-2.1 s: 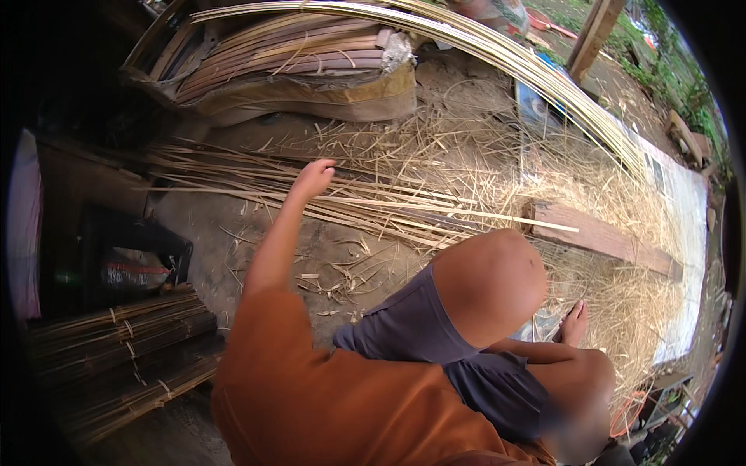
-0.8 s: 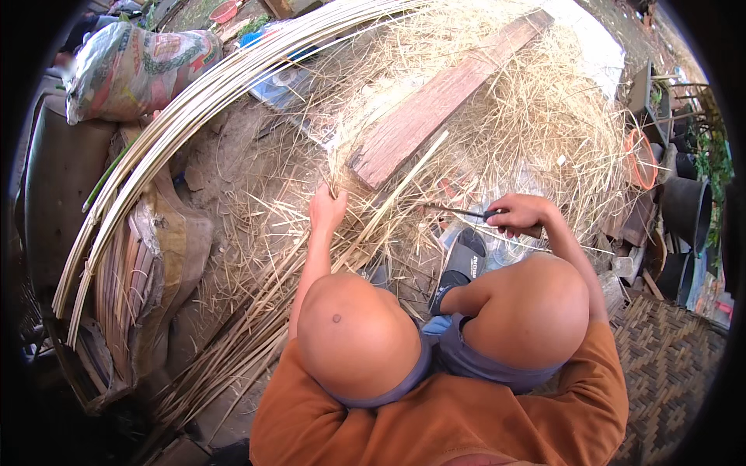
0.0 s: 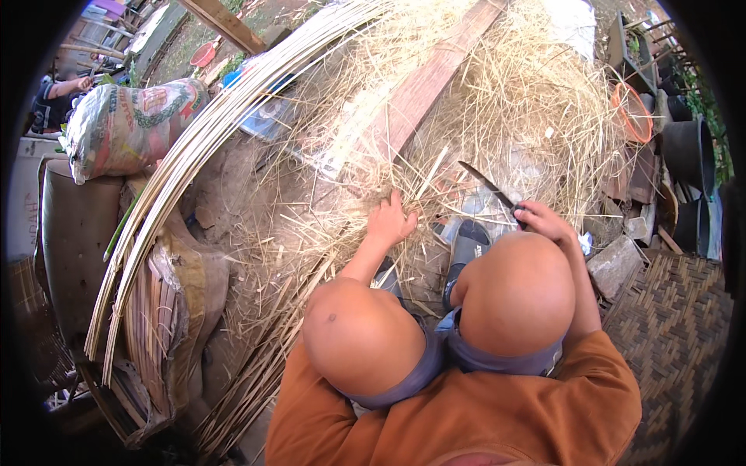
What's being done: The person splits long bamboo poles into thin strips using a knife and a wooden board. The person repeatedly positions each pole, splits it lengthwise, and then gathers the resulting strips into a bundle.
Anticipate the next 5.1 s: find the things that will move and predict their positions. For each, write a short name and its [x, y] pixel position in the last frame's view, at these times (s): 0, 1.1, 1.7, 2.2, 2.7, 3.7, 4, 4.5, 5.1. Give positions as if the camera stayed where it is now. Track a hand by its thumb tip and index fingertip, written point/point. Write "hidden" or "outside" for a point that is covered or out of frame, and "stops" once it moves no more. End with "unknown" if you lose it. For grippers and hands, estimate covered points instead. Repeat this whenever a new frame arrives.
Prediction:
knife with black handle: [499, 195] [613, 142] [548, 89] [477, 79] [283, 120] [416, 48] [463, 9] [442, 46] [540, 166]
heap of thin bamboo shavings: [466, 111] [525, 79] [532, 63] [544, 55] [520, 55] [505, 33] [512, 37] [530, 39] [564, 67]
left hand: [415, 215]/[393, 190] [518, 69]/[496, 59] [233, 161]/[230, 163] [209, 223]/[210, 226] [231, 239]/[234, 243] [228, 243]/[230, 248] [224, 259]/[227, 263] [235, 226]/[237, 229] [225, 256]/[227, 259]
right hand: [516, 212]/[514, 217] [604, 171]/[591, 156] [548, 93]/[554, 95] [479, 88]/[473, 79] [301, 124]/[301, 124] [434, 43]/[436, 42] [466, 14]/[472, 14] [466, 48]/[462, 44] [565, 165]/[561, 159]

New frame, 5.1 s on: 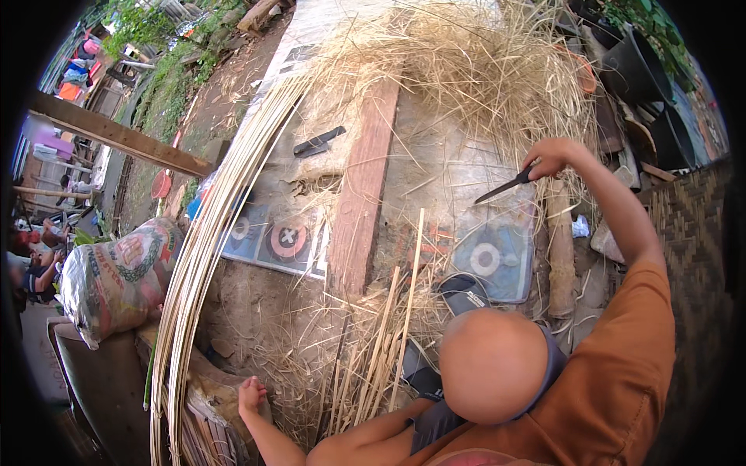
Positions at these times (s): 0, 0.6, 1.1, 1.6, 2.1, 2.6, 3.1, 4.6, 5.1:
knife with black handle: [508, 185] [545, 111] [479, 223] [484, 220] stops
bundle of loose pale and dark bamboo strips: [373, 367] [373, 367] [373, 367] [373, 367] [373, 367] [373, 367] [373, 367] [373, 367] [356, 404]
heap of thin bamboo shavings: [490, 70] [516, 74] [375, 138] [375, 138] [375, 138] [375, 138] [375, 138] [459, 58] [439, 71]
left hand: [254, 376]/[257, 378] [311, 376]/[301, 369] [376, 315]/[357, 312] [287, 430]/[288, 427] [306, 400]/[294, 407] [319, 381]/[308, 373] [309, 451]/[317, 429] [310, 404]/[293, 425] [330, 424]/[346, 455]
right hand: [531, 170]/[525, 165] [532, 123]/[537, 118] [523, 233]/[524, 214] [433, 183]/[416, 171] [299, 309]/[289, 299] [302, 397]/[301, 372] [287, 301]/[284, 289] [495, 90]/[503, 86] [433, 177]/[417, 167]

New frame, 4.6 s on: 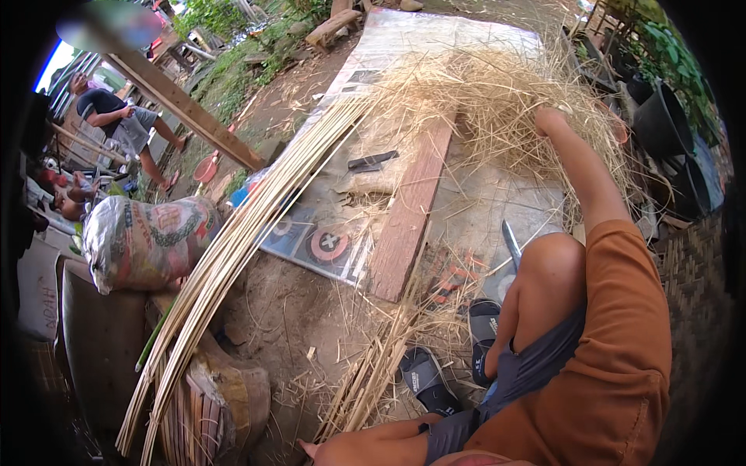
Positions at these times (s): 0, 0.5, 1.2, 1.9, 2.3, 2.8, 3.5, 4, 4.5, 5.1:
bundle of loose pale and dark bamboo strips: [361, 390] [354, 418] [357, 423] [364, 427] [323, 395] [211, 363] [394, 288] [443, 234] [391, 213] [287, 230]
heap of thin bamboo shavings: [513, 105] [495, 114] stops
left hand: [309, 406]/[286, 423] [323, 432]/[330, 465] [311, 421]/[338, 452] [338, 442]/[347, 452] [281, 449]/[283, 444] [149, 357]/[150, 313] outside/[327, 451] [384, 433]/[312, 408] [319, 432]/[293, 418] outside/[206, 461]
right hand: [541, 138]/[549, 135] [478, 208]/[464, 197] [461, 255]/[449, 247] [462, 251]/[463, 247] [471, 106]/[455, 102] [355, 394]/[321, 372] [508, 213]/[444, 237] [555, 185]/[485, 178] [491, 156]/[412, 161] [456, 188]/[394, 189]

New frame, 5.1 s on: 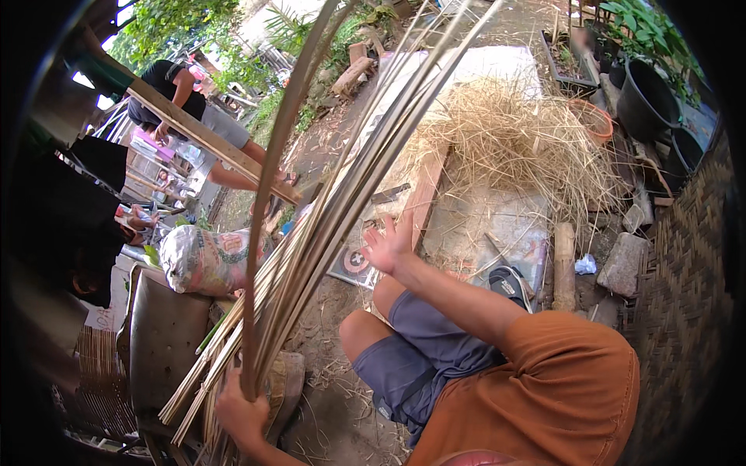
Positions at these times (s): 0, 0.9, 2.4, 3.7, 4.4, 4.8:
bundle of loose pale and dark bamboo strips: [309, 239] [281, 244] [268, 326] [402, 300] [400, 366] [407, 365]
left hand: [262, 393]/[243, 372] [255, 369]/[236, 362] outside/[235, 459] [407, 364]/[405, 362] [378, 428]/[371, 419] [389, 409]/[383, 405]
right hand: [409, 207]/[378, 213] [342, 225]/[302, 237] [261, 201]/[265, 212] [412, 256]/[412, 262] [416, 285]/[416, 277] [420, 287]/[422, 282]

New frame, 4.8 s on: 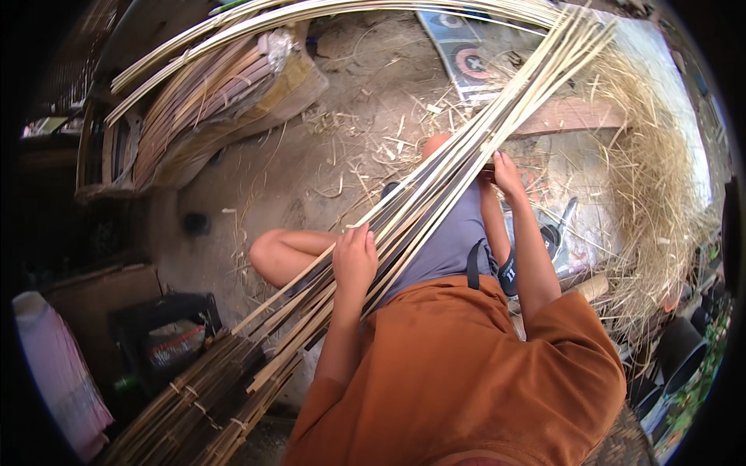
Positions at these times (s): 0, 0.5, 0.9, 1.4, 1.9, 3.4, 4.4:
bundle of loose pale and dark bamboo strips: [420, 204] [401, 221] [402, 221] [434, 190] [412, 209] [441, 175] [416, 193]
left hand: [369, 235]/[366, 224] [374, 237]/[361, 232] [363, 242]/[353, 235] [352, 260]/[344, 251] [342, 262]/[338, 262] [375, 268]/[362, 259] [319, 271]/[320, 261]
right hand: [496, 155]/[499, 151] [401, 204]/[397, 190] [399, 209]/[398, 193] [381, 232]/[383, 213] [370, 232]/[379, 211] [399, 230]/[409, 211] [409, 187]/[415, 171]

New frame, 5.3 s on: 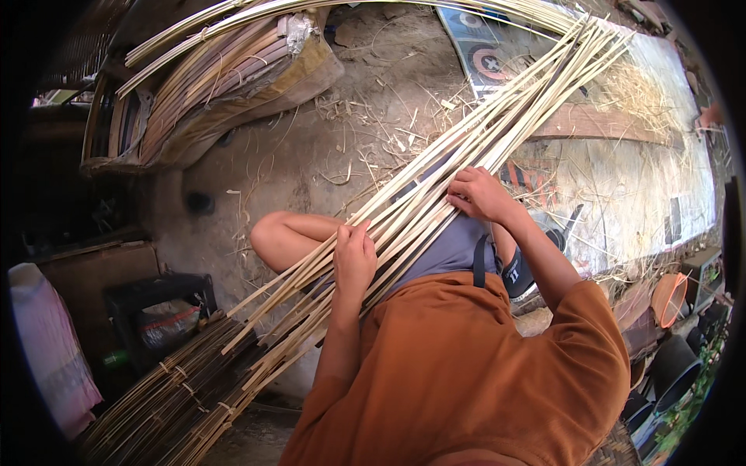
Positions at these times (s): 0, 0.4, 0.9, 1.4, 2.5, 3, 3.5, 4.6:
bundle of loose pale and dark bamboo strips: [420, 204] [417, 195] [435, 180] [433, 181] [429, 194] [421, 201] [422, 196] [472, 154]
left hand: [366, 235]/[367, 222] [369, 234]/[371, 232] [377, 231]/[369, 229] [373, 226]/[371, 225] [373, 233]/[370, 232] [398, 246]/[396, 241] [414, 256]/[406, 244] [364, 251]/[352, 246]
right hand: [452, 198]/[455, 194] [449, 197]/[445, 194] [442, 207]/[439, 200] [440, 210]/[437, 199] [429, 206]/[436, 204] [473, 194]/[473, 189] [460, 216]/[466, 198] [451, 165]/[458, 142]

